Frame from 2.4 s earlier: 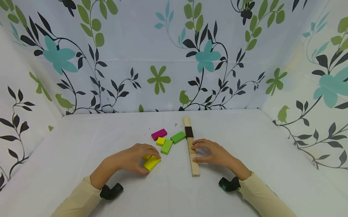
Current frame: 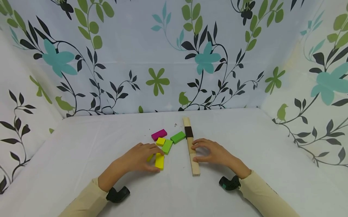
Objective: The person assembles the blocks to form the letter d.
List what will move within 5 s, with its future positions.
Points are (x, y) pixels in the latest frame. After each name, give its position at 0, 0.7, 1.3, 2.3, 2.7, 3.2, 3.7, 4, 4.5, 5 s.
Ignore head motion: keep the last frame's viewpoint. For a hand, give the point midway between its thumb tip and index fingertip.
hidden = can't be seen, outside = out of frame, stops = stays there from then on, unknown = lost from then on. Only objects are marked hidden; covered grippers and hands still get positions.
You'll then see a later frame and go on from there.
magenta block: (159, 134) (159, 134) (159, 134) (159, 134) (159, 134) (160, 136) (156, 138) (153, 138) (149, 137) (150, 140)
left hand: (159, 163) (157, 162) (150, 149) (154, 138) (155, 136) (158, 138) (155, 139) (152, 139) (147, 137) (148, 141)

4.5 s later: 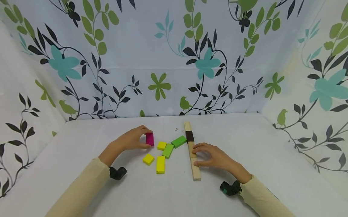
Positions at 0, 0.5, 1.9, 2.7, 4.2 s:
magenta block: (150, 139) (151, 142) (158, 156) (161, 164) (164, 187)
left hand: (149, 140) (150, 143) (157, 157) (160, 165) (163, 188)

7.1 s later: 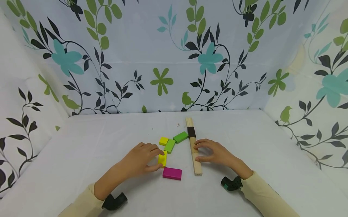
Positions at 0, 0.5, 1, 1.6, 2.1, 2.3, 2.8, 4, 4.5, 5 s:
small yellow block: (149, 154) (148, 156) (147, 157) (157, 156) (169, 160) (176, 163) (186, 173) (186, 177) stops
left hand: (159, 161) (146, 158) (145, 158) (155, 158) (167, 162) (174, 165) (184, 174) (185, 177) (177, 156) (164, 145)

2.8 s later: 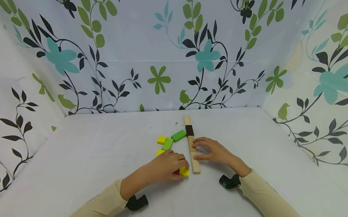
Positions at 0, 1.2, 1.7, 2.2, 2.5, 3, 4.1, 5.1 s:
small yellow block: (162, 140) (162, 140) (162, 140) (162, 140) (162, 140) (159, 142) (166, 139) (184, 159)
left hand: (182, 173) (184, 175) (175, 155) (162, 144) (159, 144) (157, 145) (163, 143) (182, 160)

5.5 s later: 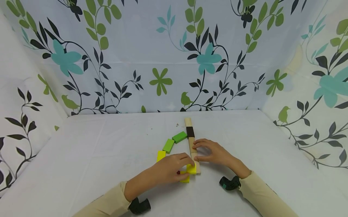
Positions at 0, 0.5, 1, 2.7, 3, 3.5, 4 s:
small yellow block: (191, 169) (195, 177) (195, 182) (194, 178) (194, 178) hidden hidden
small light green block: hidden hidden hidden hidden (216, 211) (208, 187) hidden
left hand: (188, 170) (191, 179) (197, 185) outside (210, 210) (203, 187) unknown

